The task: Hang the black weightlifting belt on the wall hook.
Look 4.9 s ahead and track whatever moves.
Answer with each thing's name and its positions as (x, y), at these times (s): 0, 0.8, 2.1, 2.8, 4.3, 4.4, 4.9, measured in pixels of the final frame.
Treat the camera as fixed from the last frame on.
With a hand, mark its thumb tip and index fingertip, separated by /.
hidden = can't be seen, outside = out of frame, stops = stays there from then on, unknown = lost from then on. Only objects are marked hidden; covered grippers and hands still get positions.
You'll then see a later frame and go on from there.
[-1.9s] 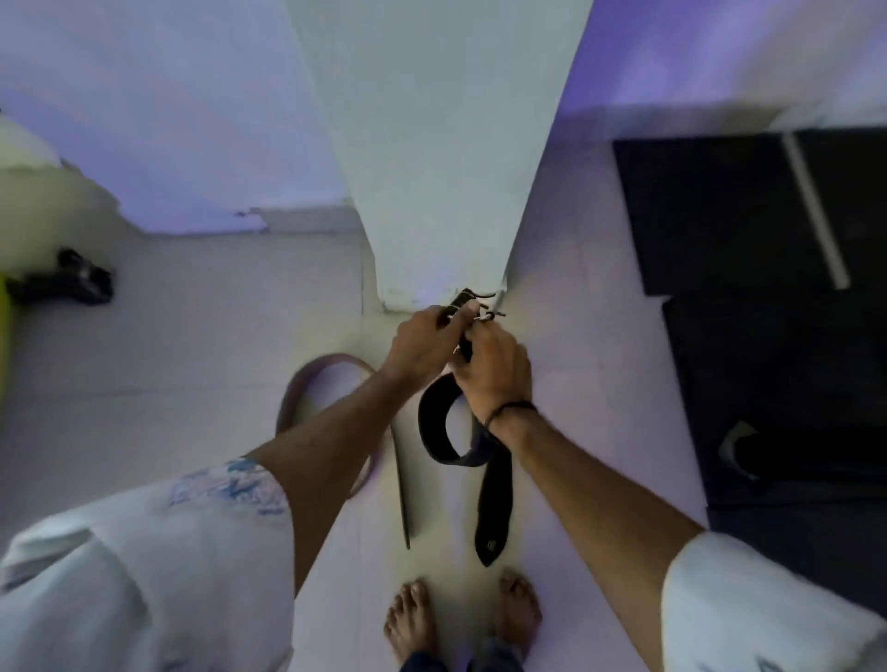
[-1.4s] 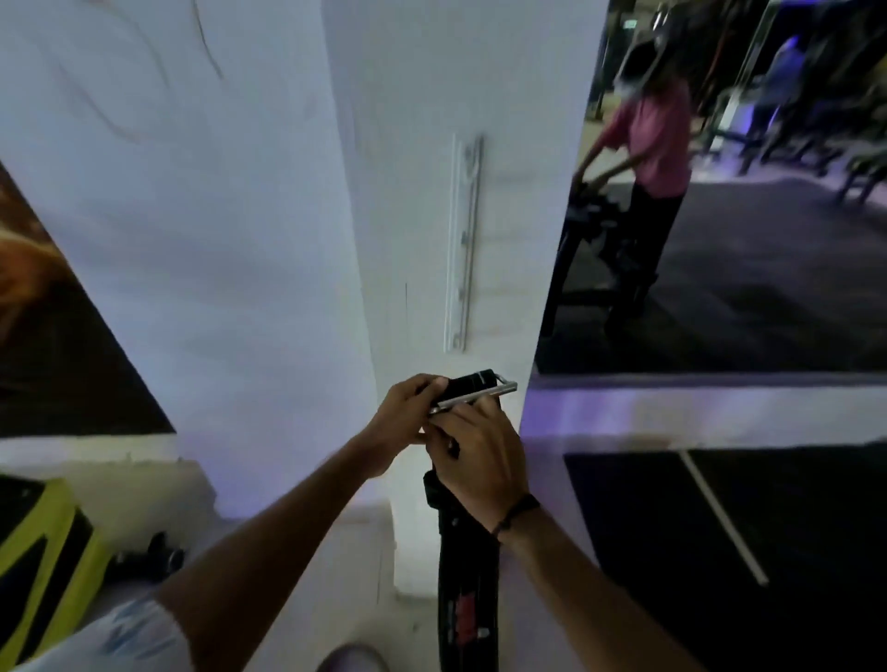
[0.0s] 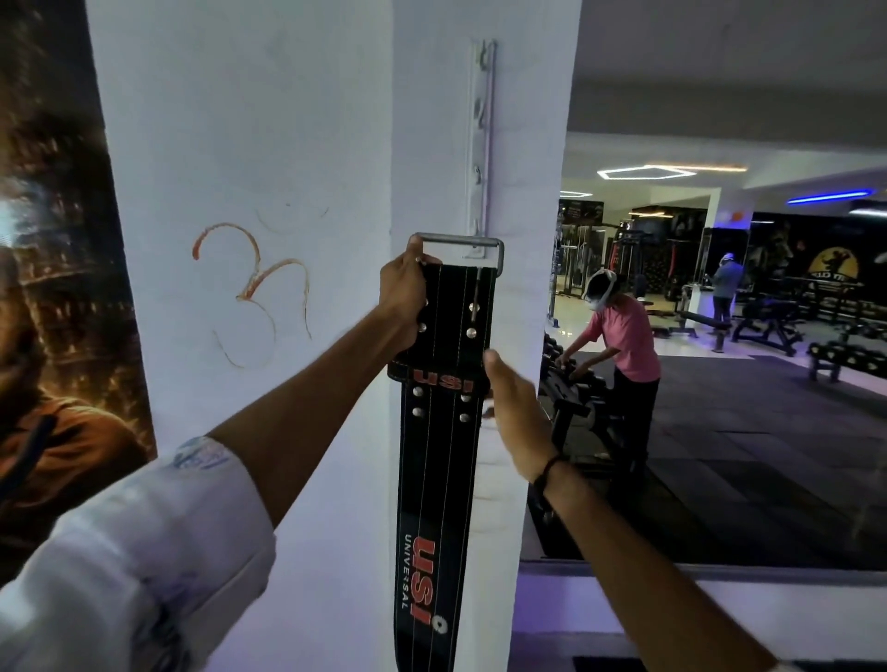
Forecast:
black USI weightlifting belt: (438, 464) (436, 440) (461, 426) (454, 407) (464, 403) (468, 407) (475, 416)
left hand: (417, 238)/(442, 270) (426, 207)/(450, 240) (433, 366)/(441, 378) (424, 312)/(412, 281) (459, 258)/(461, 239) (456, 262)/(458, 244) (459, 253)/(454, 247)
right hand: (483, 354)/(465, 369) (450, 431)/(476, 452) (498, 226)/(487, 235) (500, 204)/(487, 220) (489, 238)/(494, 238) (486, 240)/(489, 242) (489, 235)/(492, 263)

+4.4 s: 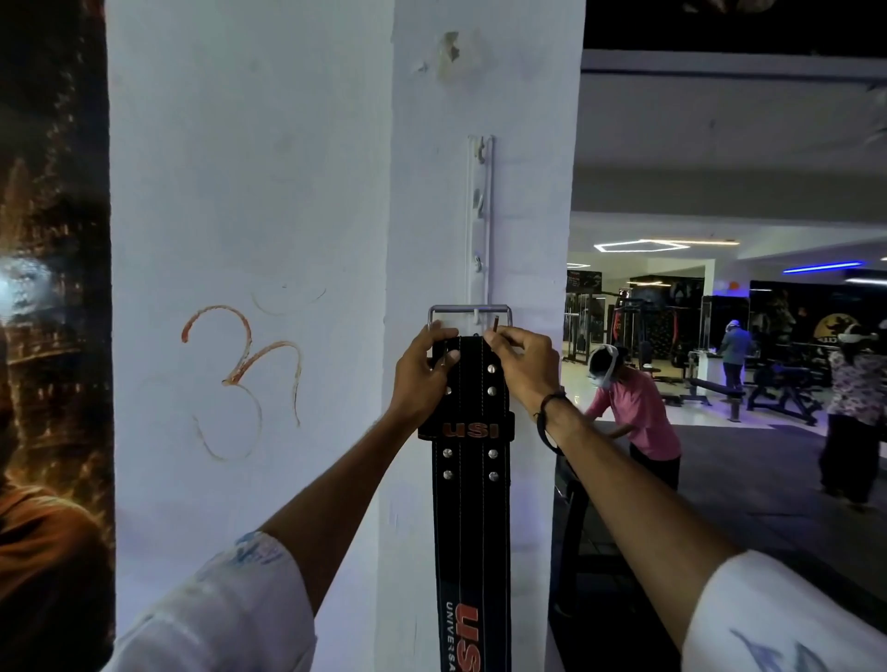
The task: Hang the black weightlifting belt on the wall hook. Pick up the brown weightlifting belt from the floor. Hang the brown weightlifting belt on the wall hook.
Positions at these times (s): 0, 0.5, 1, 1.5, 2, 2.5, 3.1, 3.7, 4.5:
black USI weightlifting belt: (471, 506) (480, 518) (464, 522) (477, 539) (471, 571) stops
left hand: (454, 354)/(456, 334) (458, 347)/(452, 338) (462, 326)/(443, 355) (442, 356)/(440, 354) (426, 446)/(398, 388) outside outside outside outside/(376, 669)
right hand: (487, 331)/(491, 332) (490, 325)/(495, 354) (481, 328)/(493, 344) (495, 372)/(501, 344) (499, 444)/(519, 392) outside outside outside outside

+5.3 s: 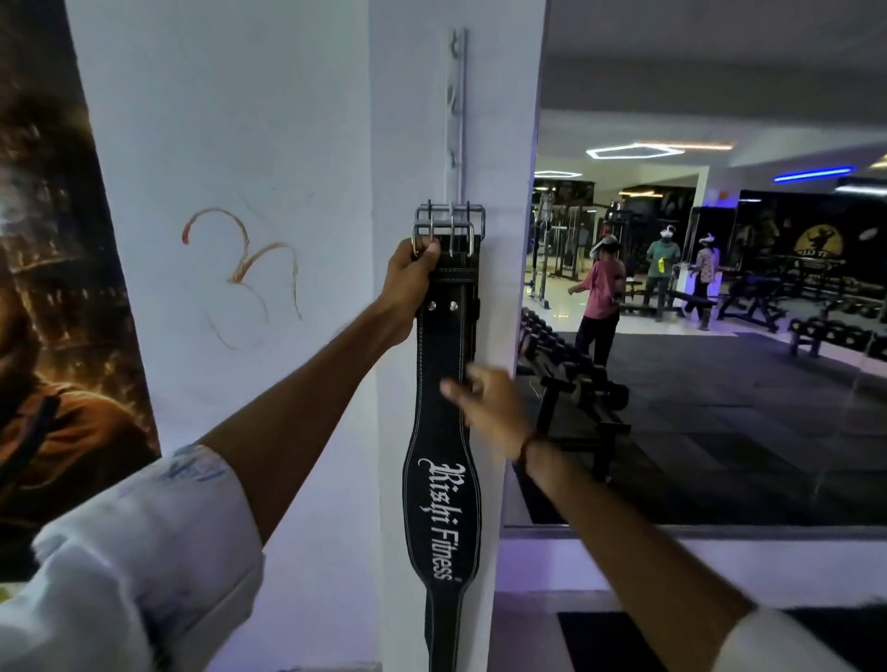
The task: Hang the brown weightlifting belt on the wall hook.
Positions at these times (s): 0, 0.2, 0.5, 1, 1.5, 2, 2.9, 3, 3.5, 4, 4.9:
brown and black Rishi Fitness belt: (442, 450) (428, 426) (415, 427) (378, 420) (374, 414) (390, 404) (415, 393) (419, 389) (426, 327) (431, 292) (436, 295)
left hand: (435, 247)/(438, 252) (443, 242)/(443, 250) (437, 228)/(435, 237) (418, 228)/(419, 237) (403, 292)/(391, 259) (412, 249)/(414, 264) (428, 224)/(426, 194) (430, 228)/(431, 202) (436, 198)/(446, 178) (436, 175)/(443, 160) (448, 165)/(439, 189)
right hand: (445, 380)/(455, 381) (446, 366)/(469, 390) (458, 273)/(458, 284) (439, 271)/(450, 269) (433, 249)/(430, 255) (449, 215)/(447, 221) (467, 223)/(482, 211) (468, 227)/(494, 196) (461, 186)/(457, 177) (456, 152)/(455, 156) (447, 171)/(457, 184)

